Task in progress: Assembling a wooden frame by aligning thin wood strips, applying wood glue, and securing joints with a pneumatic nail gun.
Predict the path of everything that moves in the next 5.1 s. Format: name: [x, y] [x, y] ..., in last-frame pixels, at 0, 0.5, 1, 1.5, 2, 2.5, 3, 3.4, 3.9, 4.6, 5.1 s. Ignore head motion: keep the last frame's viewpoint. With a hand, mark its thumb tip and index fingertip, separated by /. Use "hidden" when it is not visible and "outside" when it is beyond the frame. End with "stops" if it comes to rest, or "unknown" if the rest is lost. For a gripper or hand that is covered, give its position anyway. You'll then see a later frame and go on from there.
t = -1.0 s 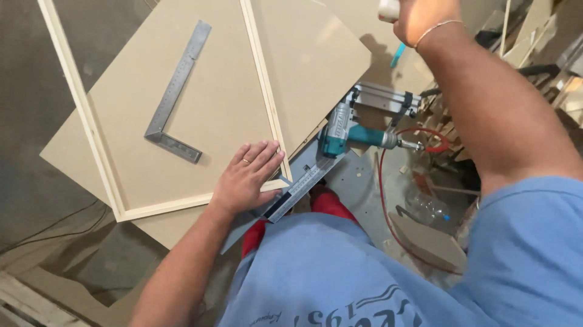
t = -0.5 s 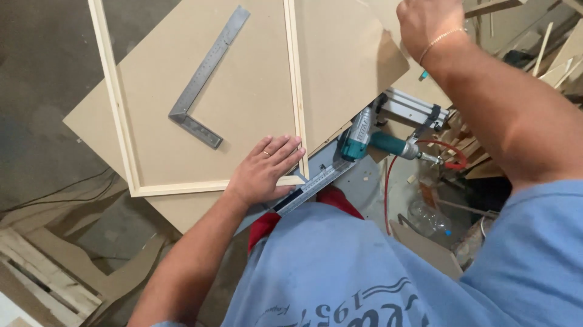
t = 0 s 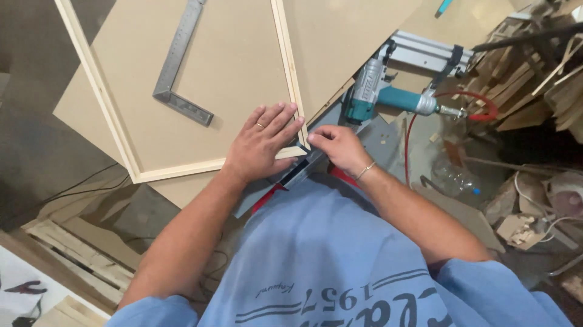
light wooden strip frame: [290, 68] [290, 79] [290, 81] [289, 81] [289, 82] [289, 83] [289, 83] [289, 84] [288, 82] [284, 62] [282, 67]
right hand: [308, 135]/[309, 138] [305, 141]/[308, 143] [304, 139]/[307, 141] [305, 140]/[305, 141] [303, 140]/[305, 143] [300, 140]/[304, 142] [301, 141]/[305, 142] [301, 141]/[306, 145] [301, 142]/[306, 146] [380, 110]/[390, 69] [386, 116]/[400, 87]

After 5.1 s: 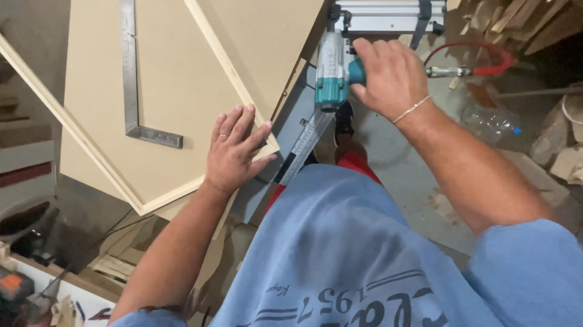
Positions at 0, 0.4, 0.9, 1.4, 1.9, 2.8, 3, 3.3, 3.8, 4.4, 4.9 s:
teal and silver pneumatic nail gun: [351, 62] [388, 109] [356, 127] [353, 126] [351, 127] stops
light wooden strip frame: [228, 70] [235, 74] [241, 76] [241, 80] [242, 83] stops
right hand: [357, 85]/[360, 50] [382, 132]/[384, 141] [353, 140]/[359, 153] [350, 139]/[356, 152] [347, 140]/[354, 153] stops

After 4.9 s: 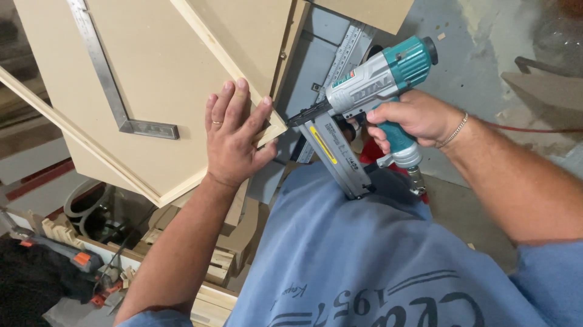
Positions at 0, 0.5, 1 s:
teal and silver pneumatic nail gun: [372, 101] [390, 102] outside
light wooden strip frame: [223, 59] [222, 57] [200, 42]
left hand: [279, 135]/[271, 100] [279, 137]/[271, 101] [267, 146]/[263, 104]
right hand: [368, 117]/[377, 132] [388, 121]/[394, 134] outside

